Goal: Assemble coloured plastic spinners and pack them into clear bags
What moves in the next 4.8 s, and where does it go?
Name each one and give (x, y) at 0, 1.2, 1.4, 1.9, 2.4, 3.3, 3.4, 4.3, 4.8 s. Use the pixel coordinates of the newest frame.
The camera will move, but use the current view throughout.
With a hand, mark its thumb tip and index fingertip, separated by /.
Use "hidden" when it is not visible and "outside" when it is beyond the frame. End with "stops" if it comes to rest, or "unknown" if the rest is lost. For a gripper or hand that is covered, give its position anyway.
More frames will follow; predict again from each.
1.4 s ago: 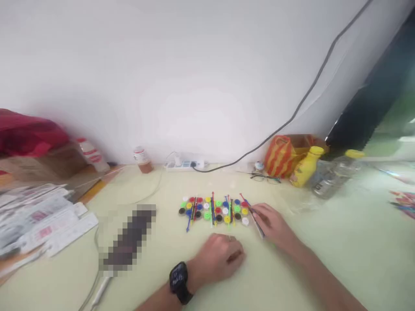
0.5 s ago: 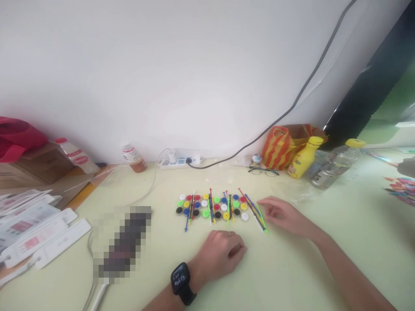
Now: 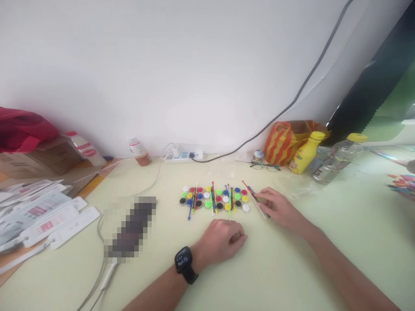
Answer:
white spinner disc: (246, 208) (246, 208) (246, 208) (248, 211) (230, 233) (227, 227) (227, 226) (230, 234) (232, 236)
white spinner arrow: (260, 211) (260, 211) (260, 211) (260, 204) (253, 203) (227, 231) (226, 228) (232, 239) (236, 240)
black spinner arrow: hidden (259, 203) (262, 206) (266, 212) stops
green spinner arrow: (261, 200) (268, 207) stops
left hand: (242, 238)/(240, 243) (243, 238)/(231, 246) (243, 234)/(244, 233) (247, 233)/(251, 214) (233, 241)/(233, 238) (235, 245)/(234, 231) (235, 247)/(235, 230) (236, 246)/(236, 238) (239, 248)/(237, 243)
right hand: (259, 204)/(253, 200) (266, 205)/(263, 205) (261, 206)/(262, 210) (263, 204)/(262, 207) (254, 205)/(250, 201) (237, 233)/(232, 227) (236, 236)/(233, 228) (237, 241)/(239, 244) (239, 236)/(239, 238)

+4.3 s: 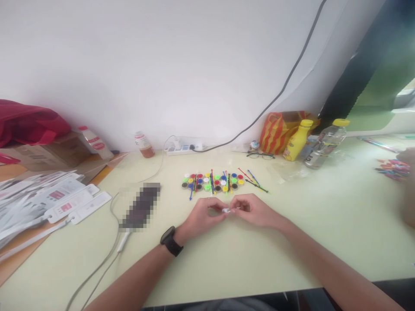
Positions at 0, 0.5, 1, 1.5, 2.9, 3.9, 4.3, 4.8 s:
white spinner disc: (226, 211) (228, 211) (228, 205) (227, 204) (213, 189) hidden hidden hidden
white spinner arrow: (226, 210) (229, 209) (229, 209) (227, 205) (216, 191) (239, 217) (266, 214) (281, 207)
left hand: (230, 215)/(231, 211) (232, 215)/(231, 213) (227, 207)/(226, 204) (226, 206)/(226, 201) (210, 191)/(211, 188) (231, 215)/(229, 217) (232, 213)/(227, 216) (232, 217)/(229, 221)
right hand: (231, 211)/(233, 215) (232, 207)/(233, 210) (237, 195)/(231, 196) (232, 201)/(238, 208) (237, 192)/(241, 201) (240, 219)/(250, 220) (268, 216)/(268, 212) (285, 191)/(286, 189)

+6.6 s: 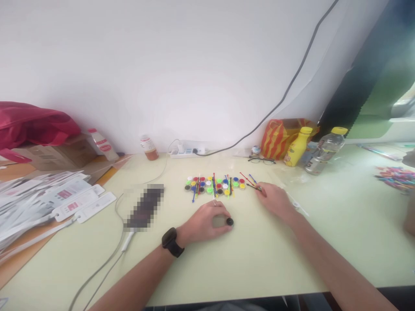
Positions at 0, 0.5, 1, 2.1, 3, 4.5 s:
black spinner arrow: (254, 187) (254, 187) (233, 206) (226, 217) (230, 217) (230, 217)
left hand: (231, 229)/(233, 221) (232, 229)/(232, 223) (227, 212)/(225, 202) (231, 222)/(233, 221) (229, 215)/(229, 206) (217, 199)/(219, 201)
right hand: (260, 192)/(257, 192) (257, 190)/(255, 190) (240, 206)/(237, 208) (232, 214)/(235, 217) (237, 209)/(233, 208) (259, 189)/(256, 188)

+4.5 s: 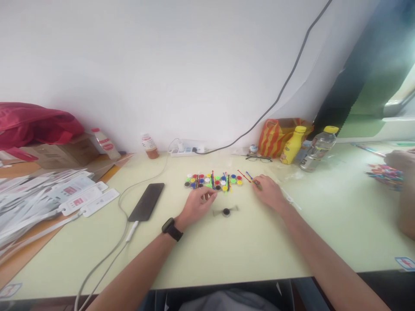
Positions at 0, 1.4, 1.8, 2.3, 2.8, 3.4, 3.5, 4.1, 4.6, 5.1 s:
black spinner arrow: (226, 211) (226, 211) (226, 211) (226, 211) (226, 211) (226, 211) (226, 211) (226, 211) (249, 226) (287, 203)
yellow spinner arrow: hidden hidden hidden hidden hidden hidden hidden (248, 181) (242, 215) (277, 189)
left hand: (215, 195)/(216, 197) (205, 190)/(207, 191) (207, 192)/(208, 193) (208, 192)/(209, 194) stops
right hand: (256, 186)/(253, 185) (258, 183)/(254, 185) (259, 185)/(255, 185) (257, 183)/(255, 185) (257, 181)/(256, 184) (258, 180)/(257, 182) (258, 178)/(258, 180) (250, 183)/(247, 185) (247, 226)/(245, 225) (276, 197)/(275, 195)

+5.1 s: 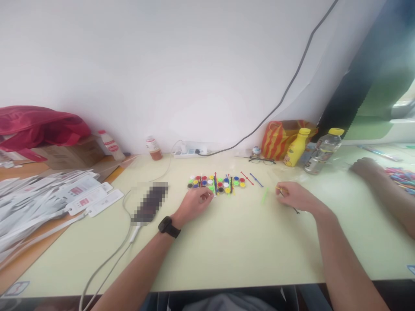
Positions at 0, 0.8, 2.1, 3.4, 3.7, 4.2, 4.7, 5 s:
yellow spinner disc: (243, 184) (243, 184) (243, 185) (231, 210) stops
yellow spinner arrow: (281, 191) hidden hidden (229, 204) (229, 206) (226, 206) (228, 208) (229, 209)
left hand: (213, 196)/(213, 198) (213, 196)/(213, 199) (213, 196)/(213, 199) (224, 206)/(224, 209) (222, 206)/(219, 213) (224, 211)/(229, 208) (229, 213)/(230, 216) (229, 219)/(230, 217)
right hand: (280, 199)/(279, 198) (263, 186)/(259, 181) (249, 193)/(242, 185) (234, 207)/(227, 201) (237, 206)/(234, 201) (233, 208)/(233, 204) stops

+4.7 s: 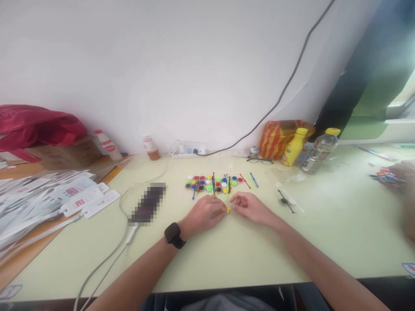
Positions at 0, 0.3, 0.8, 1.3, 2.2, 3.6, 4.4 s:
red spinner arrow: (245, 181) (245, 181) (245, 181) (245, 181) (245, 181) (245, 181) (264, 213)
left hand: (227, 213)/(228, 216) (227, 219)/(228, 217) (220, 201)/(221, 197) (217, 197)/(218, 197) (220, 202)/(222, 201) (219, 202)/(221, 202) (219, 202)/(221, 205)
right hand: (229, 207)/(232, 205) (231, 207)/(232, 206) (233, 205)/(246, 226) (229, 213)/(223, 210) (230, 217)/(223, 210) (250, 198)/(245, 191) (261, 200)/(265, 203)

